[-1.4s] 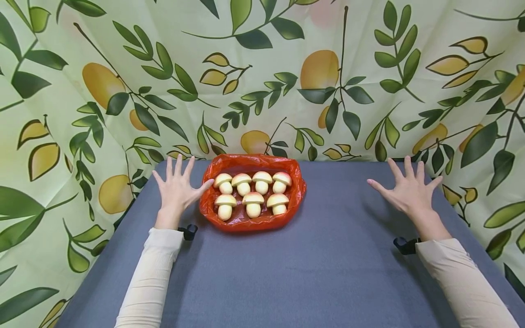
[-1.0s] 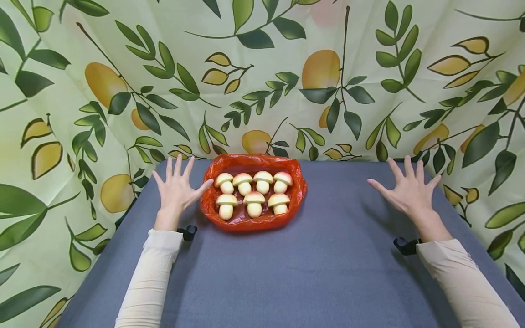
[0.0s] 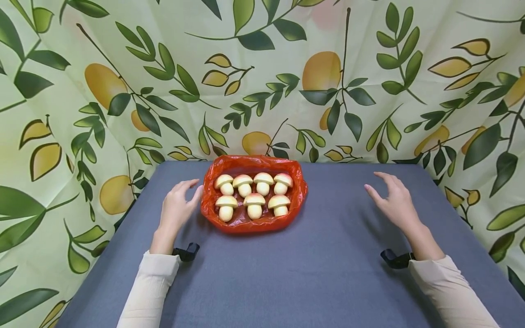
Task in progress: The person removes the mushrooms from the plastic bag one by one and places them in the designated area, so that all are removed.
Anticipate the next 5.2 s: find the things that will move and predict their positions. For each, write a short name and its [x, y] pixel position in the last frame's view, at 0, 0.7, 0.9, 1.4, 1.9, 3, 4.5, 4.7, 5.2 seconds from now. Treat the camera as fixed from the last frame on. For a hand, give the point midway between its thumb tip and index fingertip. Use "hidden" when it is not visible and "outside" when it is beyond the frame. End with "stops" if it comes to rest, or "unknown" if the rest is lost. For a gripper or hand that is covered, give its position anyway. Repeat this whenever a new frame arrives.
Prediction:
cream toy mushroom with reddish cap: [280, 205] [280, 205] [280, 205] [280, 205] [280, 205] [278, 206] [280, 197] [285, 193] [297, 187]
left hand: [200, 185] [201, 201] [203, 204] [207, 211] stops
right hand: [375, 180] [352, 195] [344, 198] [321, 202] [305, 199] [279, 199] [285, 191] [290, 187] [303, 182]

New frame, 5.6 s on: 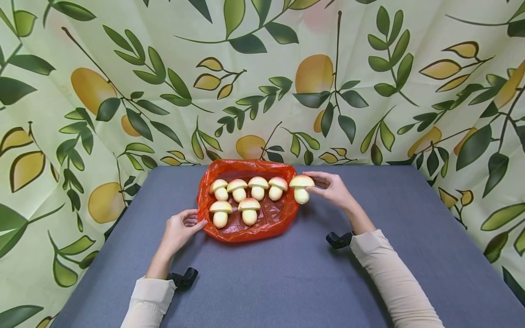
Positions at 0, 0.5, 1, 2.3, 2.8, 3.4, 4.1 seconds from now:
cream toy mushroom with reddish cap: [301, 188] [314, 188] [320, 191] stops
right hand: [308, 182] [321, 182] [327, 185] [329, 185] [333, 180] [315, 192] [290, 203]

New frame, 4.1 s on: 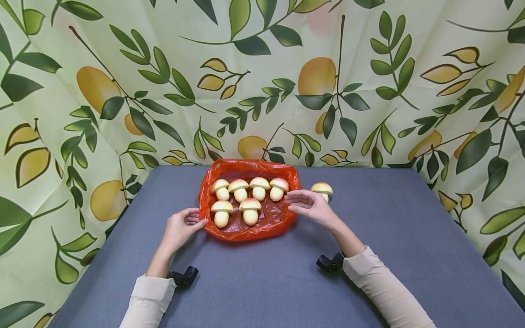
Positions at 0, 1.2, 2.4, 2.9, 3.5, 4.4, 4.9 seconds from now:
cream toy mushroom with reddish cap: [250, 210] [250, 210] [251, 211] [250, 208] [253, 209] [272, 207] [284, 206]
right hand: [291, 203] [260, 202] [255, 205] [255, 203] [259, 203] [278, 201] [291, 200]

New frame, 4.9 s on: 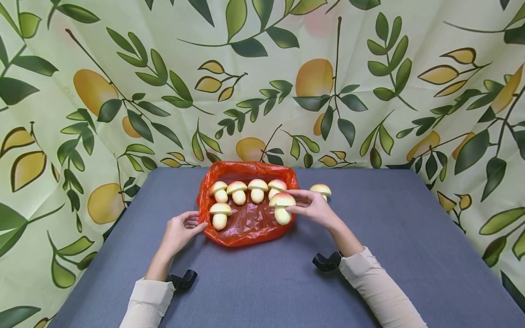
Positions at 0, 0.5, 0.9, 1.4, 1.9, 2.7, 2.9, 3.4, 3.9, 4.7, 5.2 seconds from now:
cream toy mushroom with reddish cap: [282, 208] [293, 208] [302, 208] [313, 207] [323, 205] [338, 198] [340, 197] stops
right hand: [289, 202] [299, 202] [309, 202] [321, 201] [333, 200] [347, 193] stops

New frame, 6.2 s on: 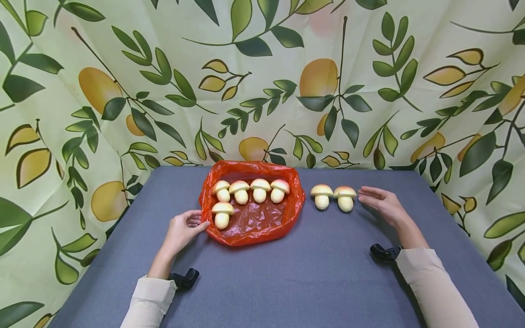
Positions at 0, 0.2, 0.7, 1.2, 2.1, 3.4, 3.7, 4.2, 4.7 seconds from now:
right hand: [365, 193] [364, 193] [350, 196] [332, 200] [305, 207] [264, 216] [257, 216] [243, 214] [233, 208]

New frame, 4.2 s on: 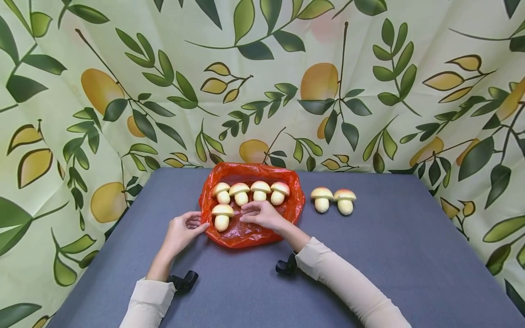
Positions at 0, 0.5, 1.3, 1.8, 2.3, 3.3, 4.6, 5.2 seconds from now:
cream toy mushroom with reddish cap: [221, 217] [221, 217] [222, 216] [222, 217] [225, 216] [231, 216] [249, 216] [261, 215]
right hand: [243, 216] [233, 209] [228, 212] [226, 213] [230, 211] [236, 210] [257, 211] [270, 210]

